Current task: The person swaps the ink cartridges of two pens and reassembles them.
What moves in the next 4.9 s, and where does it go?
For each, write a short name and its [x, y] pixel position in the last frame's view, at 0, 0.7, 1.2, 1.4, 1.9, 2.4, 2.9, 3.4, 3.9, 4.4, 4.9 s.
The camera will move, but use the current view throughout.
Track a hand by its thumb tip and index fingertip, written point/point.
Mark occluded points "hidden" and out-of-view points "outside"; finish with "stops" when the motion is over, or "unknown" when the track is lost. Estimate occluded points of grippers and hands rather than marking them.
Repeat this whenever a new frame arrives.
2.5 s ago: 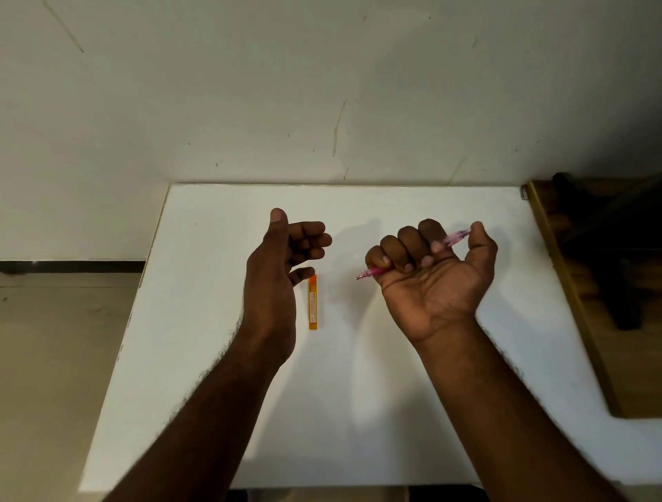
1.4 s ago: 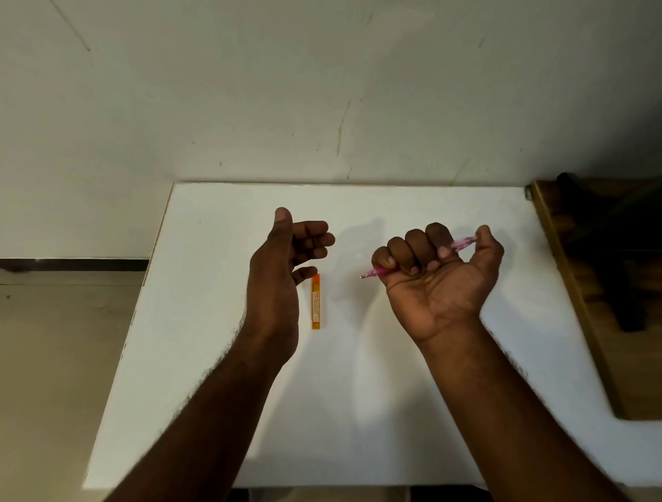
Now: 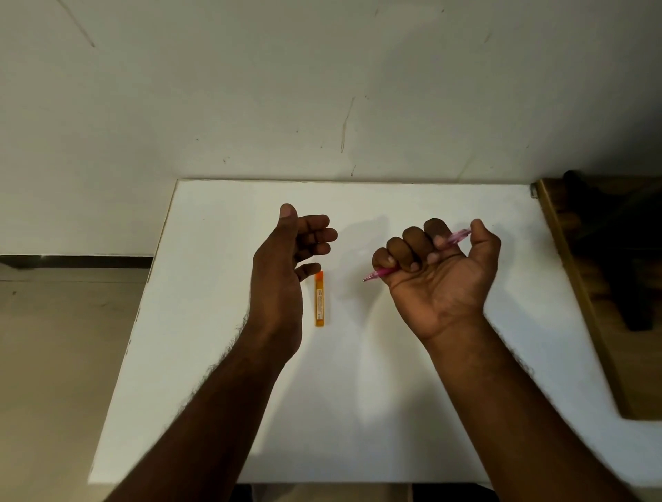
pink pen: [418, 255] [420, 254] [427, 252] stops
left hand: [282, 212]/[327, 224] [309, 237]/[282, 213] [322, 246]/[288, 202] [322, 247]/[287, 203] [326, 254]/[289, 203] stops
right hand: [467, 220]/[439, 249] [469, 220]/[440, 247] [477, 221]/[450, 249] [482, 220]/[451, 248] [479, 218]/[450, 251] [478, 221]/[447, 253] stops

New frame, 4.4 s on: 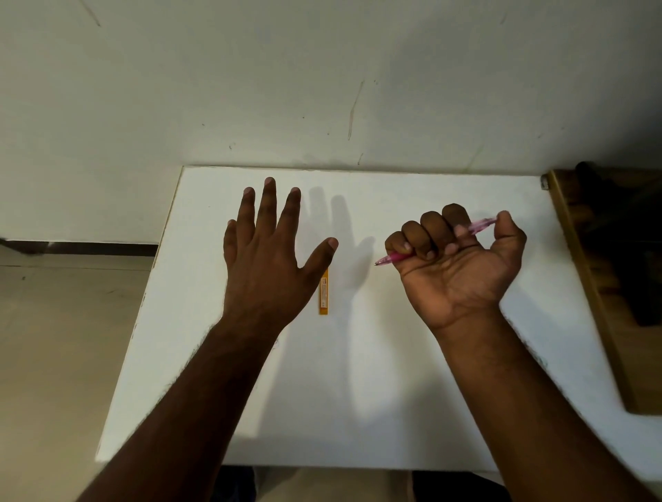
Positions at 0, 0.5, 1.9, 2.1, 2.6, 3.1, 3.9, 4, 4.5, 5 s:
pink pen: [435, 242] [436, 243] [434, 243] [436, 242] [435, 240] [433, 242] [426, 245] [422, 247] [418, 237] [420, 239]
left hand: [331, 236]/[290, 186] [332, 239]/[291, 188] [338, 242]/[299, 192] [339, 242]/[300, 193] [338, 242]/[300, 194] stops
right hand: [491, 212]/[457, 239] [490, 213]/[455, 240] [489, 210]/[456, 238] [492, 210]/[455, 237] [489, 209]/[452, 235] [486, 212]/[450, 237] [476, 211]/[446, 242] [472, 213]/[446, 244] [472, 195]/[422, 219] [470, 204]/[445, 236]

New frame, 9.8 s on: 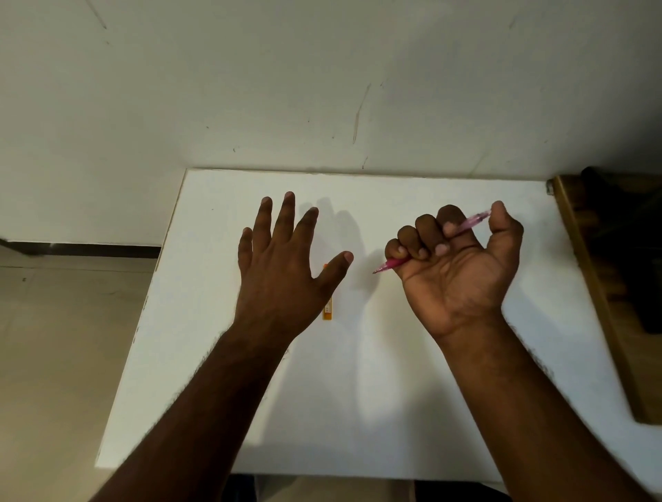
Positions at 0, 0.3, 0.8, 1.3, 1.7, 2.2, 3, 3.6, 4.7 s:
right hand: [484, 206]/[448, 237] [472, 204]/[439, 239] [463, 201]/[425, 239] [482, 211]/[449, 237] [483, 215]/[456, 242] [482, 212]/[456, 243] [489, 209]/[457, 247] [481, 213]/[449, 240] [470, 205]/[434, 232]

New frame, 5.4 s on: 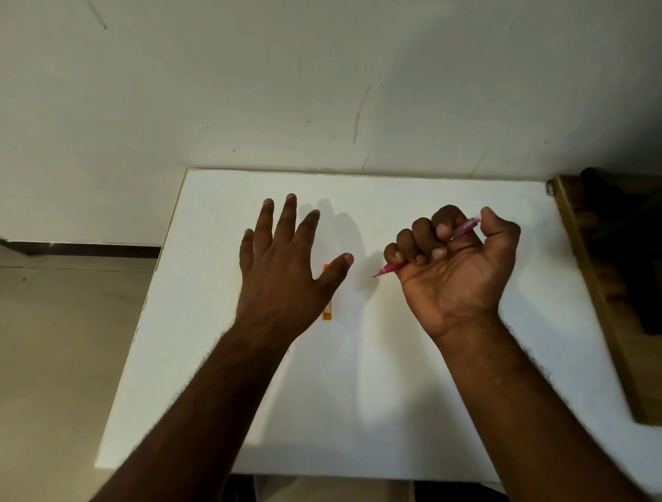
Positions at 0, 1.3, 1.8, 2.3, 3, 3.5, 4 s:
pink pen: [427, 247] [420, 245] [430, 244] [435, 244] [441, 246] [439, 245] [441, 238]
right hand: [474, 210]/[439, 236] [456, 203]/[417, 234] [477, 207]/[451, 239] [488, 211]/[459, 237] [495, 223]/[469, 238] [489, 218]/[461, 229] [497, 212]/[462, 214]

